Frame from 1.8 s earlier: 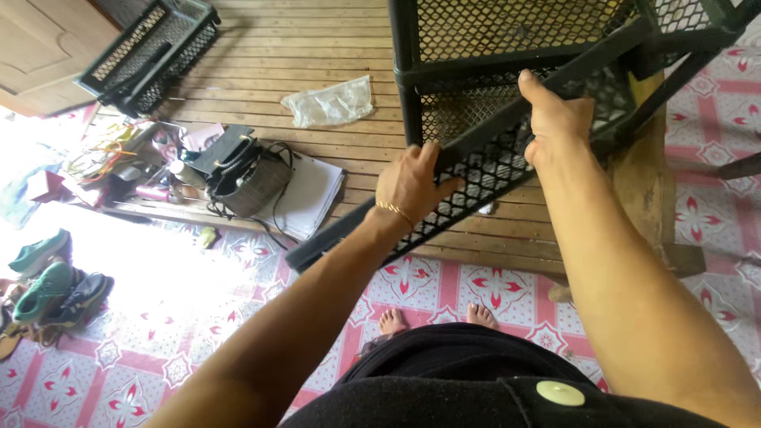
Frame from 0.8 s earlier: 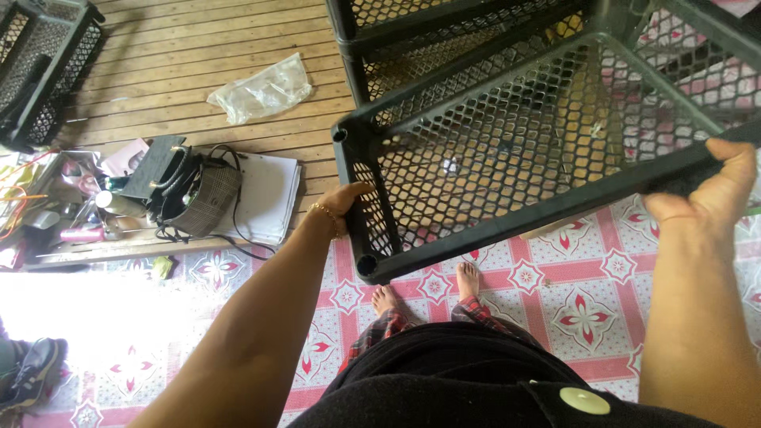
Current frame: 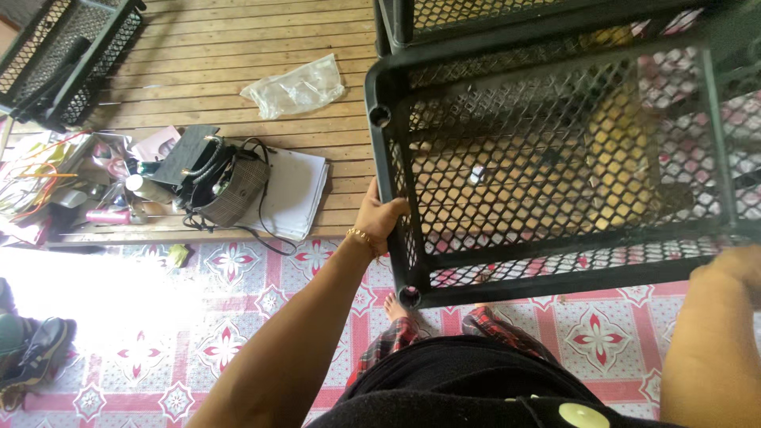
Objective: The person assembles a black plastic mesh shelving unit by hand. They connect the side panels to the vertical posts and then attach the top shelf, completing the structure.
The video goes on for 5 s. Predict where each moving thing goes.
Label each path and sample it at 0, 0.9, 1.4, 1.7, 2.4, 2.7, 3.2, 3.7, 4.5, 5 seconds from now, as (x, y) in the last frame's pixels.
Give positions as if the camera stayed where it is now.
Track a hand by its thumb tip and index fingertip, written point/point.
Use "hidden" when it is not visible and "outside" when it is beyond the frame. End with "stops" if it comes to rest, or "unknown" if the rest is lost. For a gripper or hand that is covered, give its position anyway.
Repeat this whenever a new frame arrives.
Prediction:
black plastic mesh shelf tray: (571, 160) (578, 135) (556, 139) (560, 146) (558, 143) (553, 145) (556, 140) (554, 146) (560, 148) (559, 153)
small dark wiping cloth: hidden (456, 59) (526, 72) (473, 91) (422, 167) (414, 117) (408, 94) (403, 112) (411, 112) (401, 132)
left hand: (409, 202)/(402, 175) (416, 180)/(409, 155) (414, 185)/(406, 154) (418, 186)/(409, 157) stops
right hand: (754, 233)/(731, 229) (459, 77)/(461, 64) (522, 108)/(513, 95) (468, 107)/(466, 90) (435, 180)/(426, 173) (420, 134)/(420, 120) (402, 131)/(394, 117) (401, 123)/(397, 146) (406, 135)/(397, 148) (395, 146)/(396, 149)

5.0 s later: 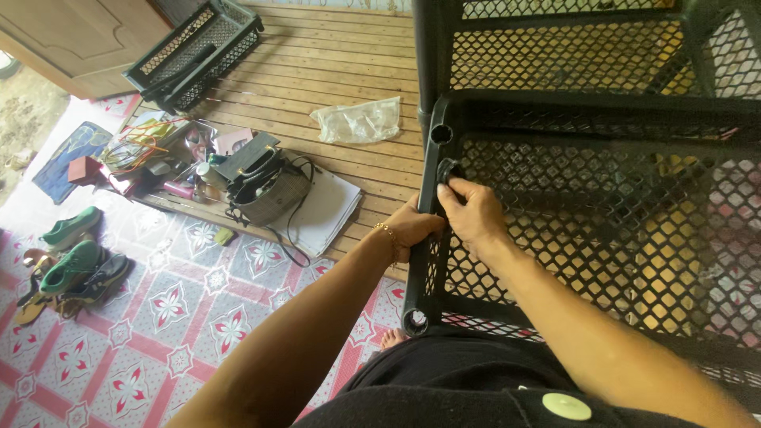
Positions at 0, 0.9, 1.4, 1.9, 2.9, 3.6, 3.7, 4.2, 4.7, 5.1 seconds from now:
black plastic mesh shelf tray: (601, 232) (598, 229) (592, 230) (590, 232) (600, 234) (595, 238) (595, 240) (592, 174) (578, 177) (566, 178)
small dark wiping cloth: (449, 172) (452, 97) (585, 91) (541, 120) (466, 169) (438, 289) (441, 294) (515, 190) (489, 131) (496, 149)
left hand: (448, 223)/(450, 199) (446, 231)/(446, 207) (446, 228)/(450, 205) (442, 231)/(449, 206) (447, 224)/(444, 208) (449, 197)/(442, 221) (451, 223)/(448, 233) (449, 188)/(454, 149) (450, 92)/(473, 131) (466, 105)/(467, 112)
right hand: (441, 184)/(441, 187) (466, 134)/(445, 95) (581, 136)/(574, 87) (658, 158)/(688, 114) (460, 195)/(469, 168) (453, 307)/(440, 306) (461, 307)/(445, 304) (515, 178)/(504, 173) (472, 118)/(466, 113) (511, 110)/(525, 116)

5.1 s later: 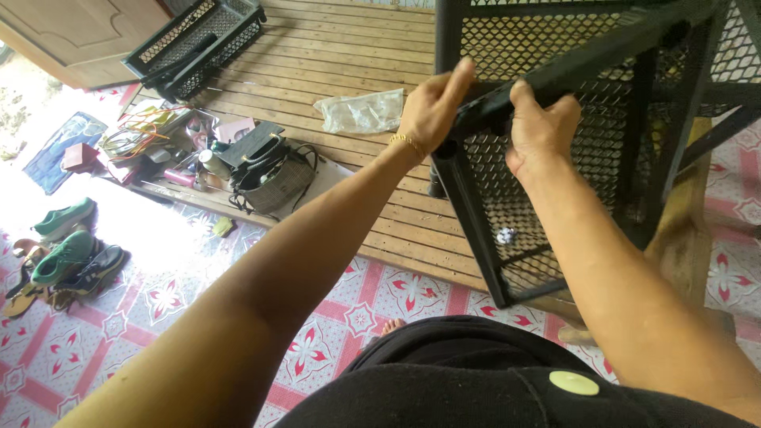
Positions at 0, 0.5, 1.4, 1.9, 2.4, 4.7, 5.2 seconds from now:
black plastic mesh shelf tray: (571, 149) (572, 146) (558, 117) (577, 118) (660, 178) (632, 179) (632, 172)
small dark wiping cloth: (502, 121) (489, 134) hidden hidden outside hidden outside
left hand: (473, 72)/(473, 85) (494, 84)/(477, 113) (511, 124)/(484, 55) (494, 150)/(491, 94) (524, 169)/(528, 149) (519, 176)/(520, 161) (507, 178)/(503, 165)
right hand: (517, 80)/(531, 87) (540, 85)/(479, 102) outside unknown

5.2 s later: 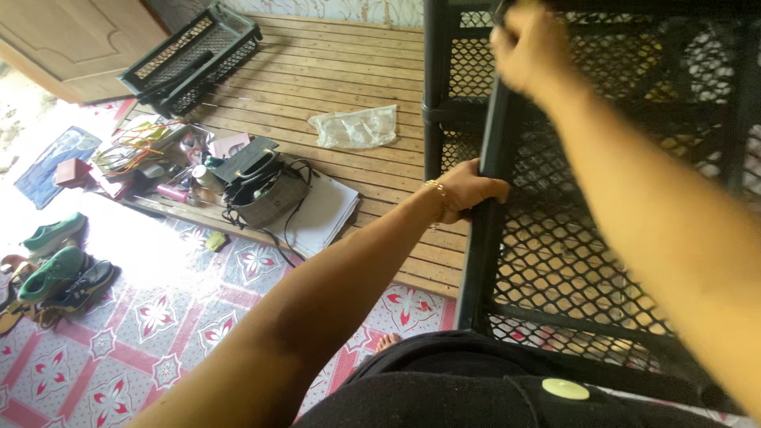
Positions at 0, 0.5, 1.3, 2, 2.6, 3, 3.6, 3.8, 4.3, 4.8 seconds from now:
black plastic mesh shelf tray: (624, 190) (613, 187) (593, 135) (572, 125) (578, 128) (577, 116) (570, 114) (572, 115) (577, 114) (578, 112)
small dark wiping cloth: (504, 14) (486, 106) (503, 89) (468, 160) (479, 121) (438, 155) (436, 171) (487, 82) (434, 133) (506, 125)
left hand: (503, 195)/(499, 182) (488, 209)/(479, 211) (481, 106)/(482, 130) (426, 154)/(443, 177) (440, 136)/(462, 159) (420, 129)/(456, 149) (385, 122)/(455, 157) (423, 134)/(456, 164) (425, 139)/(452, 158) (432, 127)/(448, 155)
right hand: (484, 53)/(493, 55) (484, 119)/(480, 119) (504, 118)/(505, 94) (464, 180)/(470, 160) (473, 141)/(468, 124) (438, 179)/(432, 158) (452, 165)/(443, 152) (485, 52)/(495, 42) (440, 156)/(436, 143) (501, 99)/(510, 77)

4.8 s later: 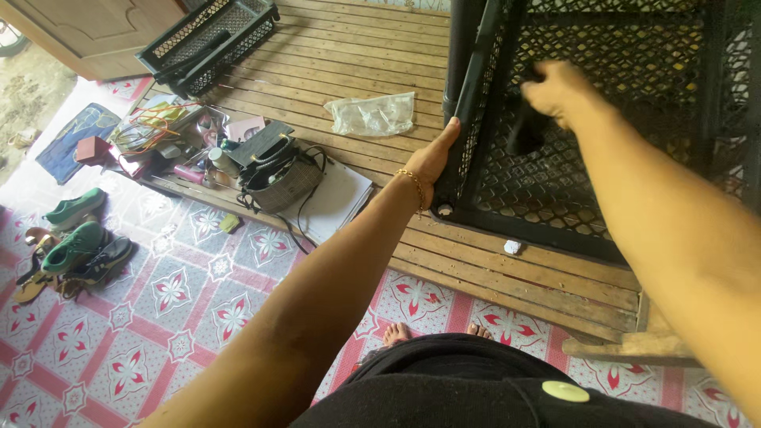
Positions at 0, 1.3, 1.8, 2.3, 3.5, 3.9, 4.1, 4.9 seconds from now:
black plastic mesh shelf tray: (606, 107) (604, 117) (608, 110) (602, 115) (605, 114) (609, 116) (610, 119) (614, 123)
small dark wiping cloth: (528, 119) (573, 155) (491, 169) (477, 193) (485, 174) (472, 195) (493, 197) (483, 195)
left hand: (454, 116)/(468, 146) (455, 119)/(453, 147) (456, 119)/(455, 149) (461, 121)/(458, 151) (464, 115)/(467, 149) (464, 115)/(463, 149) (465, 114)/(461, 147) (471, 118)/(469, 154)
right hand: (525, 91)/(535, 69) (554, 156)/(568, 129) (485, 175)/(478, 165) (472, 183)/(473, 190) (480, 156)/(485, 164) (456, 221)/(463, 209) (496, 192)/(505, 198) (487, 196)/(486, 194)

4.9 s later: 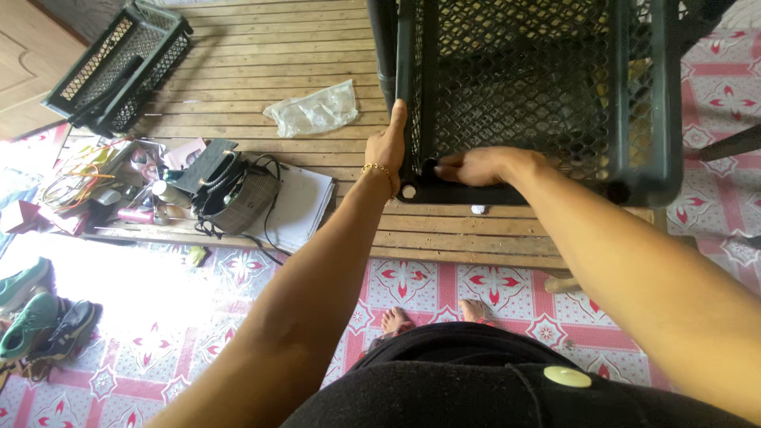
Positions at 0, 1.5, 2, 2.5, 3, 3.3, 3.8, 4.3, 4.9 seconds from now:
black plastic mesh shelf tray: (535, 71) (523, 68) (523, 68) (506, 74) (479, 77) (470, 63) (466, 70) (417, 103) (427, 101)
small dark wiping cloth: (435, 171) (486, 175) (445, 174) (407, 163) (424, 178) (461, 156) (452, 192) (380, 140) (422, 220)
left hand: (399, 101)/(410, 136) (391, 100)/(400, 139) (389, 95)/(397, 127) (376, 174)/(415, 166) (351, 149)/(395, 145) (400, 124)/(416, 132) (373, 152)/(405, 149) (335, 175)/(344, 174) (339, 175)/(336, 177)
right hand: (439, 172)/(438, 169) (478, 160)/(483, 174) (447, 209)/(425, 175) (411, 189)/(407, 163) (442, 200)/(422, 168) (466, 187)/(458, 153) (442, 188)/(438, 190) (383, 147)/(361, 130) (435, 215)/(406, 222)

